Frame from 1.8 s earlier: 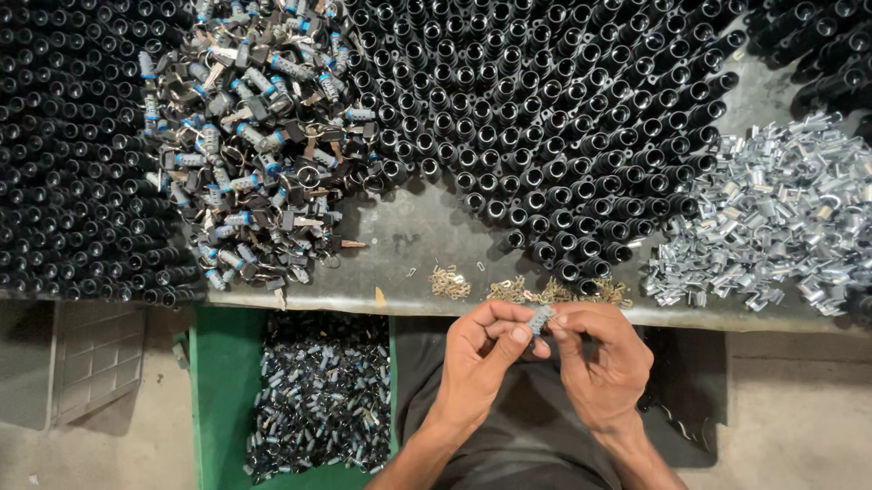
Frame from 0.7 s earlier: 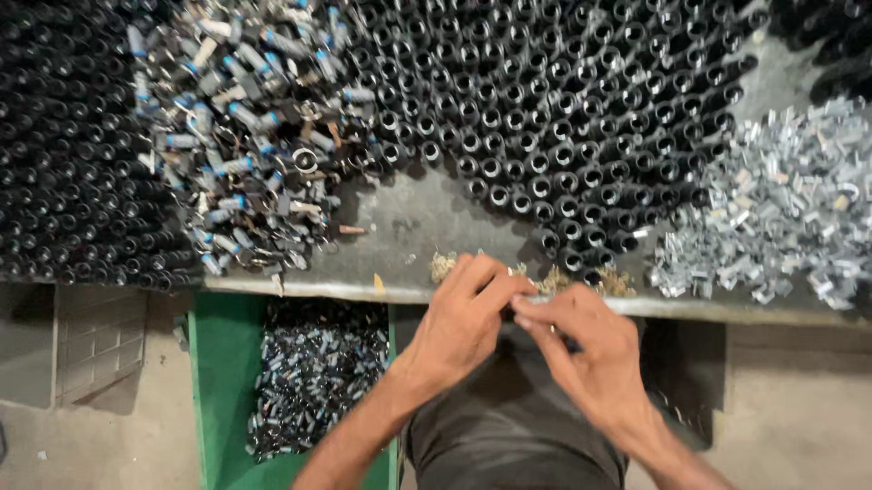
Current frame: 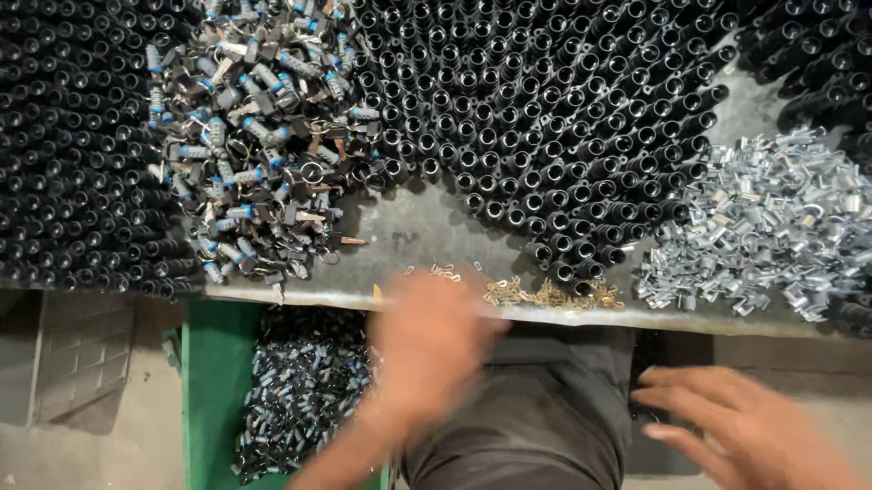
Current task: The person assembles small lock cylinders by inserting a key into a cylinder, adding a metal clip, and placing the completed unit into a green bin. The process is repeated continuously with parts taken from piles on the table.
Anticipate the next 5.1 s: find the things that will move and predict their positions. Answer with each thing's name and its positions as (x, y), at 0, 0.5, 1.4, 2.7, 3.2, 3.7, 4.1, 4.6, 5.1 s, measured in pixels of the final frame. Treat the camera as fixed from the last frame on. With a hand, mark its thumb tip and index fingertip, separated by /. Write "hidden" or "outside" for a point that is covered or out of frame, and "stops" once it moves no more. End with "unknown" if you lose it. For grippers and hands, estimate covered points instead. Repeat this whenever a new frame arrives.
grey lock cylinder with key: hidden hidden (333, 254) (551, 291) (512, 309) (503, 321) (601, 388) hidden hidden
grey lock cylinder with key: hidden hidden hidden hidden hidden hidden hidden (329, 191) (417, 276)
black tubular lock housing: (495, 211) (495, 211) (495, 211) (507, 234) (477, 305) (489, 328) (576, 396) hidden hidden
left hand: (474, 340)/(480, 328) (338, 205)/(315, 195) (348, 253)/(327, 245) (501, 258)/(495, 254) (491, 315)/(503, 279) (485, 318)/(502, 294) (553, 437)/(548, 344) (335, 200)/(314, 188) (414, 286)/(418, 271)
right hand: (649, 434)/(640, 392) (475, 296)/(459, 266) (500, 332)/(498, 320) (562, 307)/(537, 279) (525, 322)/(519, 302) (497, 324)/(516, 310) (600, 397)/(599, 370) (469, 325)/(468, 284) (485, 311)/(485, 297)

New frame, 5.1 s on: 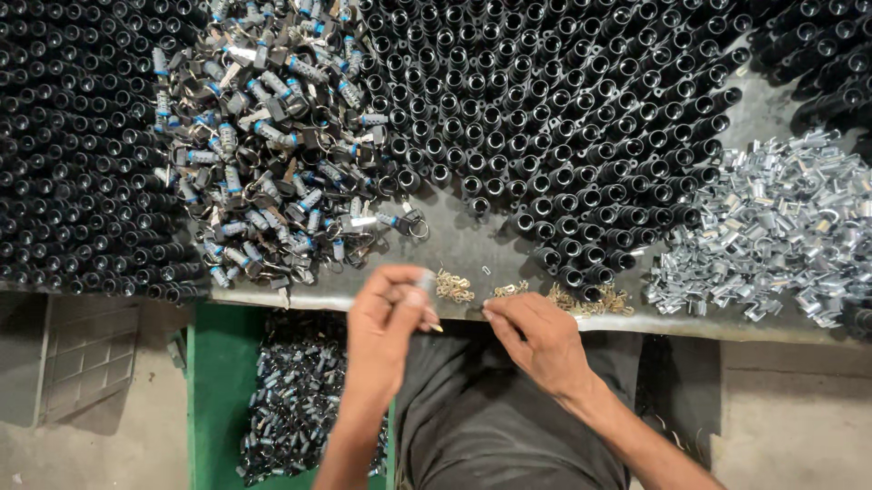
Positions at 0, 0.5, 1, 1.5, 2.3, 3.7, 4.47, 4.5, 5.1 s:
grey lock cylinder with key: (424, 283) (477, 307) (470, 304) (470, 304) (557, 300) (546, 327) hidden hidden hidden
grey lock cylinder with key: hidden hidden hidden hidden hidden hidden (312, 208) (313, 209) (480, 306)
black tubular lock housing: (480, 206) (480, 206) (480, 206) (480, 206) (480, 206) (534, 330) hidden hidden hidden
left hand: (421, 293)/(425, 278) (469, 316)/(480, 303) (460, 311)/(469, 302) (457, 309)/(469, 301) (491, 240)/(476, 226) (538, 345)/(546, 321) (370, 242)/(357, 227) (368, 243)/(357, 228) (465, 310)/(474, 304)
right hand: (492, 317)/(492, 304) (494, 311)/(494, 298) (493, 308)/(493, 298) (497, 306)/(498, 299) (555, 308)/(538, 299) (540, 342)/(553, 325) (484, 331)/(477, 297) (484, 333)/(476, 304) (499, 307)/(509, 298)

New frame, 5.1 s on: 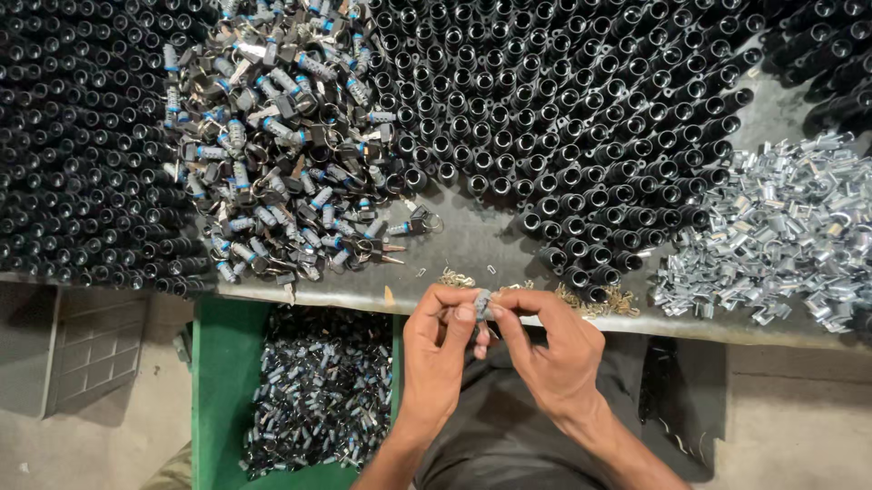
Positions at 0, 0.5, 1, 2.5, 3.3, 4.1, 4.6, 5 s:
grey lock cylinder with key: (481, 305) (503, 306) (520, 292) hidden (548, 350) (526, 329) (512, 315) hidden
black tubular lock housing: (416, 178) (416, 178) (445, 239) (521, 354) (531, 345) (521, 358) (479, 296) (462, 241)
left hand: (466, 309)/(475, 303) (487, 316)/(484, 312) (455, 242)/(448, 237) (507, 365)/(516, 323) (527, 327)/(530, 330) (564, 375)/(517, 341) (468, 304)/(459, 287) (457, 230)/(453, 227)
right hand: (500, 306)/(510, 297) (504, 317)/(493, 287) (523, 308)/(505, 286) (527, 328)/(523, 330) (565, 362)/(563, 353) (525, 342)/(513, 337) (503, 320)/(498, 296) (486, 264)/(471, 242)

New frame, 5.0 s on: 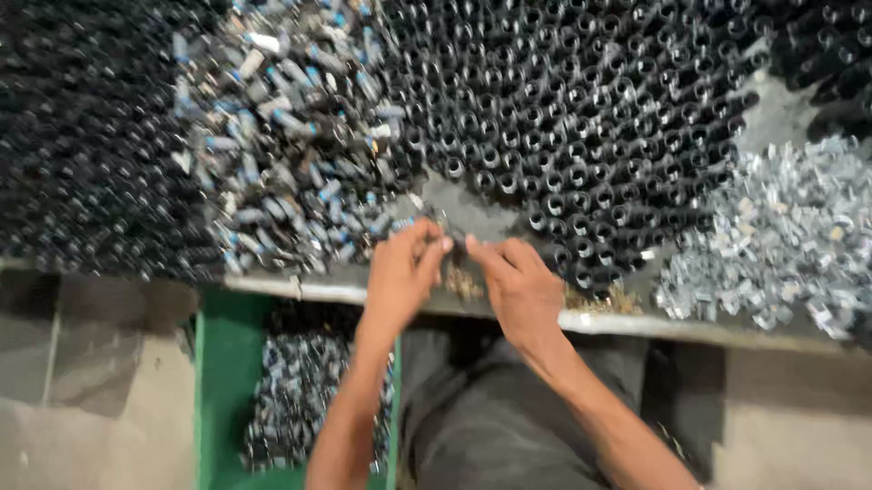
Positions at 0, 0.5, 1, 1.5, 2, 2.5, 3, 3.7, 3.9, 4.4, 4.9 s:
grey lock cylinder with key: (402, 223) (402, 223) (402, 223) (385, 236) (412, 294) (444, 301) (464, 307) (472, 310) (476, 311) (489, 308) (531, 324)
black tubular lock housing: (458, 249) (478, 294) (503, 347) hidden hidden hidden hidden hidden hidden hidden hidden
small brass clip: hidden hidden hidden hidden hidden (503, 296) (486, 305) (484, 313) (487, 308) hidden hidden
left hand: (453, 238)/(449, 234) (496, 309)/(474, 265) (473, 345)/(464, 300) (387, 246)/(377, 232) (405, 295)/(427, 291) (435, 311)/(442, 298) (450, 314)/(463, 305) (459, 315)/(470, 309) (462, 315)/(473, 310) (480, 319)/(487, 310) (511, 317)/(511, 313)
right hand: (481, 271)/(467, 249) (493, 284)/(487, 269) (500, 355)/(493, 337) (593, 424)/(571, 387) (478, 331)/(488, 283) (472, 333)/(482, 290) (495, 309)/(491, 294) (498, 313)/(492, 298) (503, 314)/(500, 303) (507, 312)/(511, 304) (530, 322)/(520, 308)

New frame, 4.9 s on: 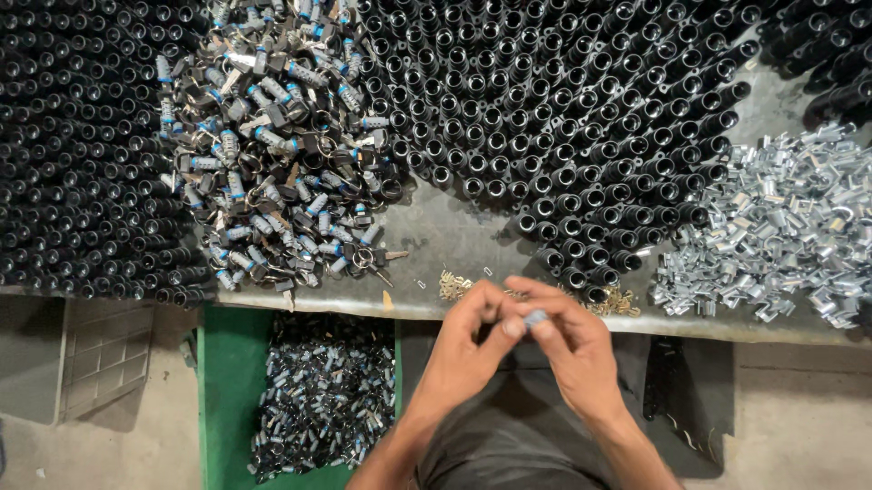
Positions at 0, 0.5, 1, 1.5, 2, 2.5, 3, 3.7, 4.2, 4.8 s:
grey lock cylinder with key: (534, 320) (546, 296) (505, 319) (502, 317) (485, 338) hidden hidden hidden hidden hidden
black tubular lock housing: hidden (499, 289) (493, 321) (489, 331) (479, 342) (505, 368) hidden hidden hidden hidden
left hand: (515, 312)/(516, 308) (526, 288)/(508, 281) (491, 314)/(514, 288) (494, 317)/(513, 270) (475, 313)/(478, 315) (517, 384)/(504, 345) (443, 353)/(441, 325) (454, 233)/(448, 212) (476, 307)/(469, 286) (386, 236)/(369, 223)
right hand: (536, 316)/(525, 302) (556, 316)/(541, 283) (522, 334)/(519, 316) (501, 331)/(527, 320) (498, 362)/(501, 346) (511, 344)/(501, 342) (707, 421)/(679, 426) (623, 291)/(627, 295) (624, 358)/(633, 362) (531, 331)/(524, 317)

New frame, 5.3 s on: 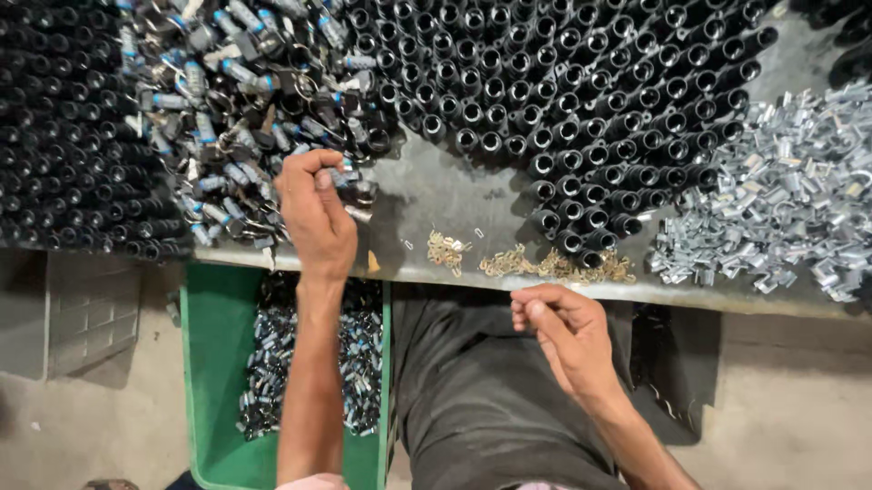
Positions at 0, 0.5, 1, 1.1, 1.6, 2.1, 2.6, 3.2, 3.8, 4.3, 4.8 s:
grey lock cylinder with key: (341, 177) (490, 290) (517, 315) (542, 328) (569, 294) (525, 319) (655, 361) hidden hidden hidden hidden
grey lock cylinder with key: hidden hidden hidden hidden hidden hidden hidden (345, 186) (309, 204) (359, 206) (394, 221)
black tubular lock housing: (548, 220) (548, 220) (548, 220) (548, 220) (516, 263) (504, 318) (627, 365) hidden hidden hidden hidden
left hand: (319, 166)/(329, 155) (475, 291)/(489, 270) (501, 325)/(490, 308) (526, 327)/(513, 306) (520, 276)/(506, 251) (500, 312)/(515, 294) (594, 413)/(606, 333) (344, 192)/(339, 178) (293, 194)/(322, 196) (347, 201)/(368, 199) (394, 236)/(400, 216)
right hand: (533, 304)/(520, 294) (514, 300)/(526, 297) (528, 319)/(541, 298) (541, 324)/(527, 316) (586, 315)/(557, 281) (514, 326)/(522, 311) (680, 398)/(677, 363) (635, 323)/(639, 324) (626, 369)/(631, 345) (630, 385)/(636, 362) (674, 406)/(673, 378)

